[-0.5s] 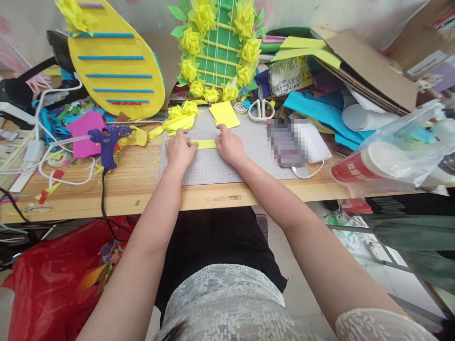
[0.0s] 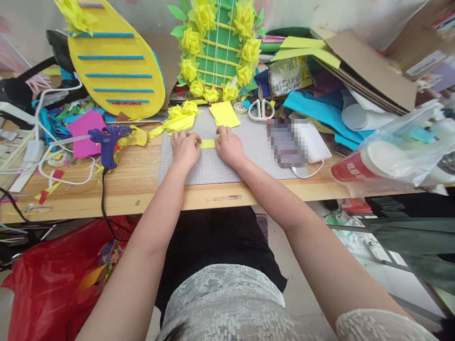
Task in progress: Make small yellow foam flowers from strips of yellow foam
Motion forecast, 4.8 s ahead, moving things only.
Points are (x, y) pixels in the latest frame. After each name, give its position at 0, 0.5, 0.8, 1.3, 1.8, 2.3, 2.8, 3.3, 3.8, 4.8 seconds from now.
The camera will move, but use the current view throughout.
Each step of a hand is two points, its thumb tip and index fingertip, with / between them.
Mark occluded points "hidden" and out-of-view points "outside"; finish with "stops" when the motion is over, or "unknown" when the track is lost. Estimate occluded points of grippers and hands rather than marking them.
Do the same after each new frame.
thin yellow foam piece: (208, 144) (208, 143) (208, 143) (204, 143) (205, 144) (205, 144) (208, 135) (206, 130) (208, 134) (207, 134)
left hand: (197, 144)/(201, 144) (208, 145)/(202, 143) (208, 147)/(201, 144) (204, 147)/(197, 141) (198, 147)/(196, 138) (200, 147)/(201, 144) (203, 140)/(201, 136) (202, 143)/(204, 139) (201, 145)/(205, 139) (200, 144)/(202, 133)
right hand: (218, 139)/(216, 134) (211, 142)/(215, 138) (218, 145)/(218, 137) (216, 145)/(208, 143) (215, 147)/(207, 137) (214, 146)/(208, 142) (219, 139)/(209, 137) (213, 146)/(208, 148) (214, 149)/(206, 143) (212, 141)/(205, 148)

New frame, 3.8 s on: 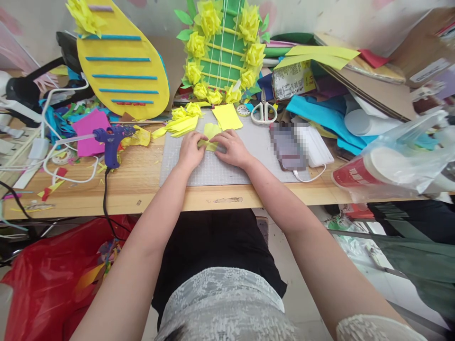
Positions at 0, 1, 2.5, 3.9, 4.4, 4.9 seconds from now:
right hand: (216, 151)/(208, 144) (215, 143)/(207, 149) (217, 143)/(213, 141) (218, 144)/(213, 142) (229, 140)/(226, 135) (225, 142)/(219, 135)

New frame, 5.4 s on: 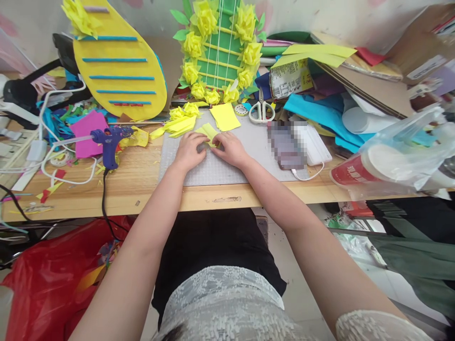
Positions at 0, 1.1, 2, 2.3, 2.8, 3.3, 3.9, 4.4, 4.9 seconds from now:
left hand: (204, 150)/(210, 142) (209, 144)/(211, 136) (209, 144)/(211, 145) (214, 146)/(211, 145) (205, 146)/(212, 145) (197, 144)/(201, 136) (203, 140)/(205, 122) (203, 136)/(199, 127) (205, 147)/(205, 144)
right hand: (211, 149)/(212, 147) (219, 144)/(215, 136) (218, 145)/(212, 146) (221, 143)/(213, 143) (219, 148)/(212, 144) (223, 145)/(217, 136) (223, 137)/(218, 124) (214, 141)/(207, 141) (218, 146)/(214, 147)

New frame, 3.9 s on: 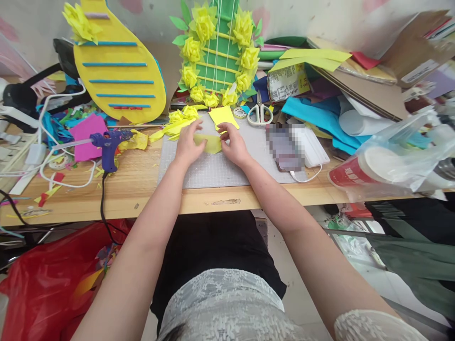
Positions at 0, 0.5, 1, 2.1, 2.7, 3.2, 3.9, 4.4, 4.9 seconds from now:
thin yellow foam piece: (209, 144) (204, 132) (209, 141) (209, 139) (209, 138) (212, 138) (209, 140) stops
left hand: (203, 143)/(204, 125) (202, 139)/(198, 129) (204, 149)/(204, 147) (204, 148)/(205, 149) (207, 148)/(209, 147) (208, 148)/(209, 147) (195, 149)/(203, 143) (205, 151)/(209, 152) (206, 148)/(208, 140)
right hand: (222, 140)/(216, 126) (213, 144)/(206, 144) (217, 148)/(213, 149) (217, 144)/(213, 143) (216, 144)/(213, 143) (223, 144)/(217, 140) (218, 145)/(211, 146) (216, 148)/(212, 147) (211, 149)/(210, 141)

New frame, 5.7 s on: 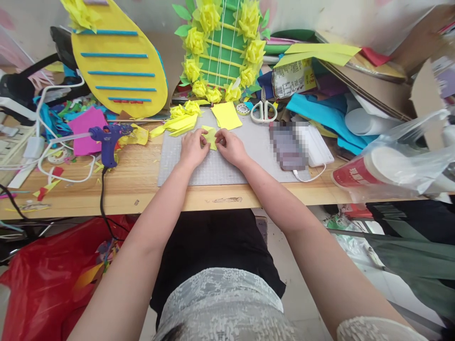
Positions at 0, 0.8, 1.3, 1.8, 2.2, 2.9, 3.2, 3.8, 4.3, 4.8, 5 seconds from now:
left hand: (207, 144)/(209, 135) (209, 144)/(210, 145) (202, 146)/(210, 144) (196, 144)/(204, 134) (203, 144)/(207, 135) (206, 144)/(209, 138) (206, 142)/(207, 134) (205, 143)/(203, 129) (207, 143)/(210, 141) (210, 142)/(212, 143) (205, 144)/(211, 142)

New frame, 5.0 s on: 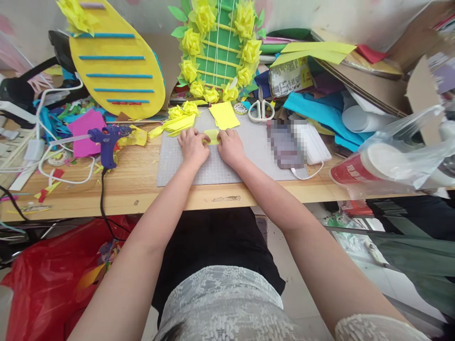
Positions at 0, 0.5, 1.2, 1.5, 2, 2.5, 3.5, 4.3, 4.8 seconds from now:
thin yellow foam piece: (212, 137) (213, 138) (210, 142) (211, 125) (215, 138) (209, 138) stops
left hand: (204, 143)/(210, 142) (202, 144)/(203, 129) (198, 142)/(198, 126) (207, 133)/(199, 124) (205, 140)/(212, 129) (202, 145)/(203, 124) (199, 138)/(196, 125) (203, 142)/(201, 131) (202, 140)/(202, 128)
right hand: (223, 142)/(216, 140) (224, 142)/(225, 134) (219, 140)/(220, 139) (216, 128)/(223, 131) (226, 142)/(218, 130) (220, 143)/(216, 136) (223, 141)/(215, 137) (219, 139)/(217, 133) (220, 139)/(216, 135)

